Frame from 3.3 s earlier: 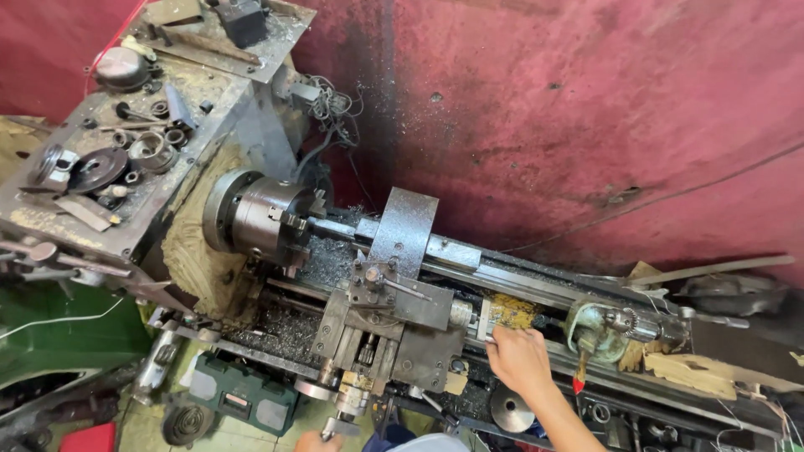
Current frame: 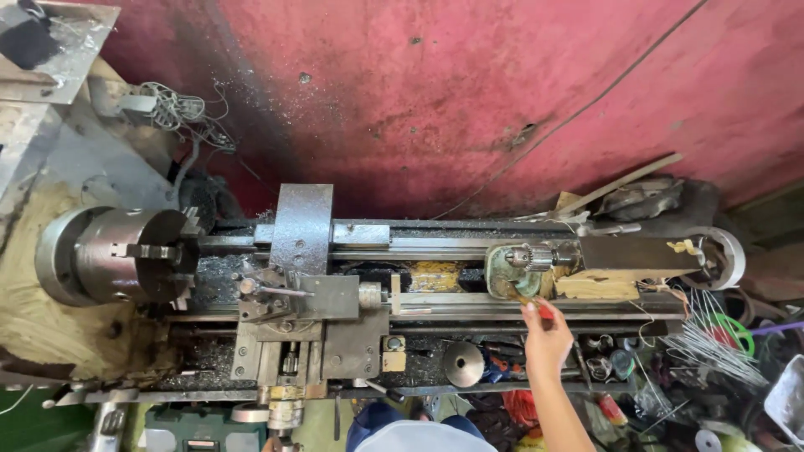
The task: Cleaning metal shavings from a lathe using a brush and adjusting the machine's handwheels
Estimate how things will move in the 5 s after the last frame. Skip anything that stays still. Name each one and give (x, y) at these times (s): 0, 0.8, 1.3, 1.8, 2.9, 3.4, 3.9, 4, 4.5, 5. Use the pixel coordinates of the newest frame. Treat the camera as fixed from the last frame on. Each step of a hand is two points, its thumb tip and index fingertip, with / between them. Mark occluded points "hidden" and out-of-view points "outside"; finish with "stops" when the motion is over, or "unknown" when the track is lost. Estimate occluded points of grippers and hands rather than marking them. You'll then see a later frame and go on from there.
red-handled brush: (536, 301) (377, 251) (332, 234) (314, 243) (345, 220) (354, 221) (398, 221) (398, 226) (400, 290) (387, 345)
right hand: (529, 305)/(536, 300) (375, 254)/(378, 244) (337, 228)/(341, 231) (319, 238)/(323, 236) (351, 216)/(354, 216) (357, 218)/(360, 216) (401, 218)/(403, 218) (407, 221)/(408, 225) (410, 294)/(411, 290) (390, 356)/(388, 339)

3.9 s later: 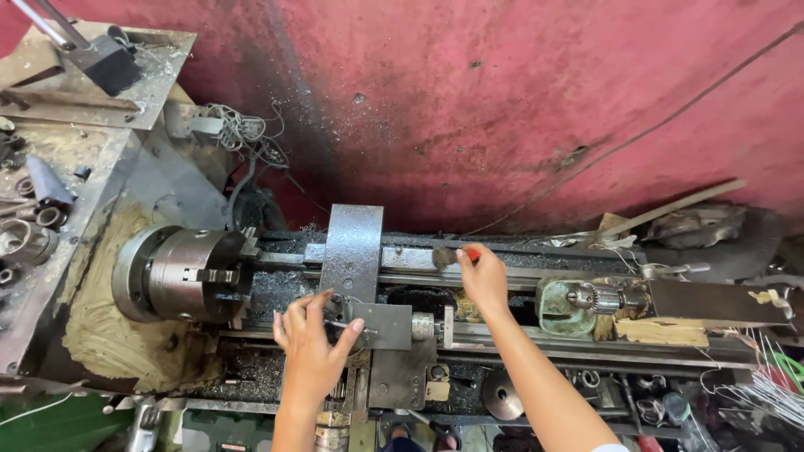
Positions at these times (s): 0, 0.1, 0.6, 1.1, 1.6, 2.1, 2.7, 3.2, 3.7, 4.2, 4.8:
red-handled brush: (457, 255) (459, 262) (466, 334) (446, 385) (433, 374) (453, 395) (464, 395) (421, 373) (393, 375) (428, 376) (519, 356)
left hand: (357, 322)/(332, 294) (358, 322)/(332, 295) (356, 324)/(331, 298) (357, 326)/(332, 302) (355, 330)/(332, 309) (355, 330)/(333, 310) (356, 326)/(331, 306) stops
right hand: (460, 251)/(460, 250) (468, 257)/(467, 260) (474, 338)/(474, 333) (448, 398)/(444, 378) (439, 403)/(431, 381) (455, 414)/(451, 388) (464, 409)/(460, 385) (432, 403)/(422, 385) (405, 403)/(391, 385) (434, 410)/(427, 389) (529, 367)/(526, 354)

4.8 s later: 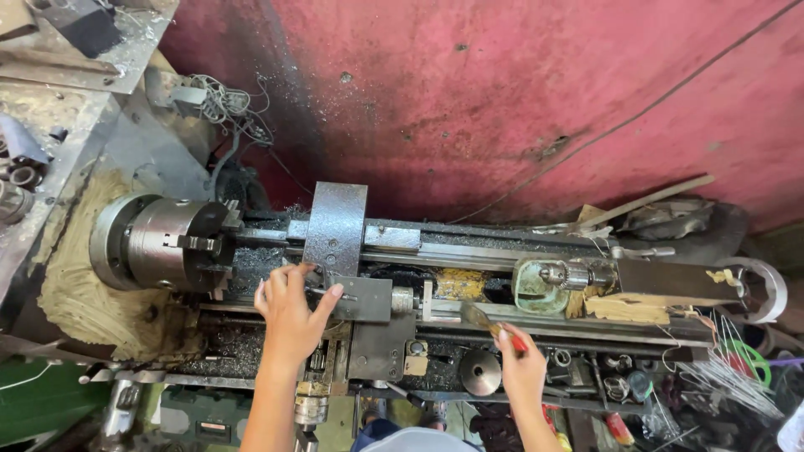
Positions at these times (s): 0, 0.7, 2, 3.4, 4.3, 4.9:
red-handled brush: (494, 326) (461, 278) (499, 275) (568, 330) (577, 314) (558, 326)
right hand: (502, 336)/(501, 325) (459, 275)/(458, 274) (501, 279)/(503, 273) (559, 333)/(567, 316) (570, 337)/(579, 320) (550, 338)/(554, 324)

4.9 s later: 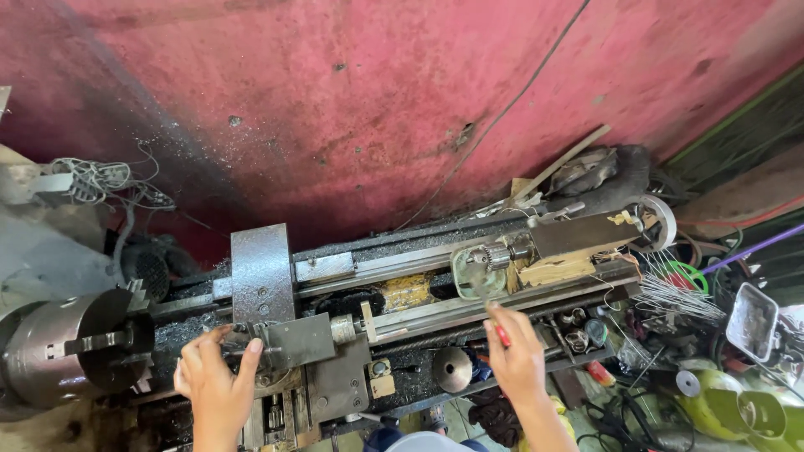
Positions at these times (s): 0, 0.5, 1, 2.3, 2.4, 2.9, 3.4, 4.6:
red-handled brush: (491, 311) (467, 316) (416, 316) (470, 313) (454, 319) (457, 322) (470, 324) (505, 340)
right hand: (487, 325)/(487, 310) (467, 329)/(468, 317) (422, 314)/(420, 311) (474, 322)/(477, 312) (456, 332)/(455, 324) (458, 339)/(459, 325) (476, 328)/(477, 320) (504, 349)/(504, 339)

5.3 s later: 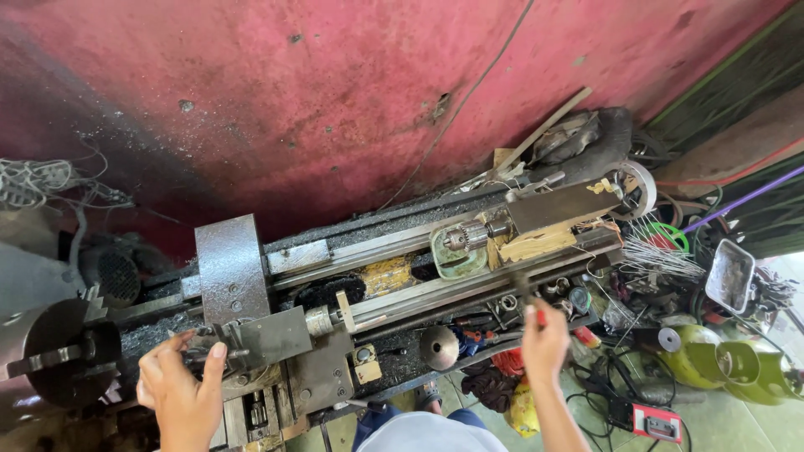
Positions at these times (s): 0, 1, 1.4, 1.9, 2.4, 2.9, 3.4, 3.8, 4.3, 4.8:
red-handled brush: (530, 299) (522, 309) (482, 315) (499, 306) (403, 330) (410, 329) (426, 325) (464, 312) (474, 307) (472, 312)
right hand: (529, 311)/(534, 302) (529, 317)/(532, 305) (482, 324)/(483, 317) (502, 317)/(504, 307) (407, 331)/(407, 326) (414, 331)/(412, 325) (433, 329)/(435, 320) (463, 324)/(463, 316) (482, 310)/(485, 304) (475, 322)/(474, 310)

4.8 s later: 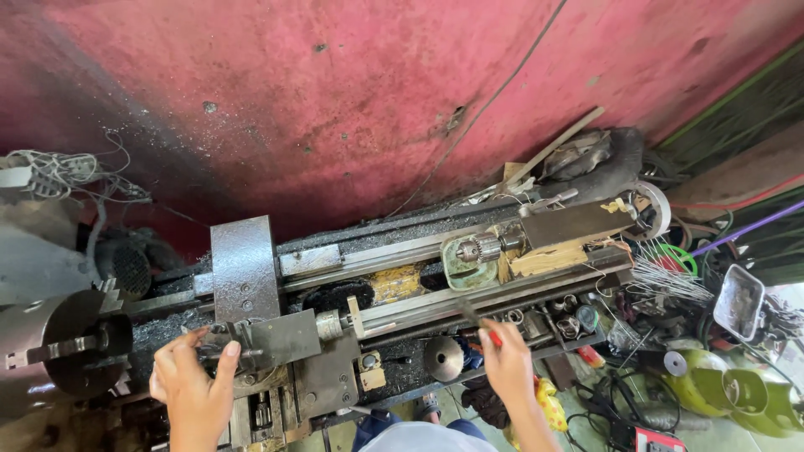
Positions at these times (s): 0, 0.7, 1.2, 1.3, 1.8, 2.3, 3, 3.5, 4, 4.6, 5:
red-handled brush: (481, 324) (420, 317) (437, 304) (418, 310) (423, 309) (428, 309) (410, 301) (427, 259) (423, 271) (354, 268) (329, 267)
right hand: (484, 334)/(483, 322) (424, 325)/(422, 316) (442, 314)/(442, 302) (421, 313)/(423, 304) (430, 305)/(431, 302) (433, 311)/(435, 303) (415, 301)/(417, 294) (429, 269)/(431, 259) (422, 280)/(425, 270) (357, 264)/(358, 263) (331, 263)/(331, 260)

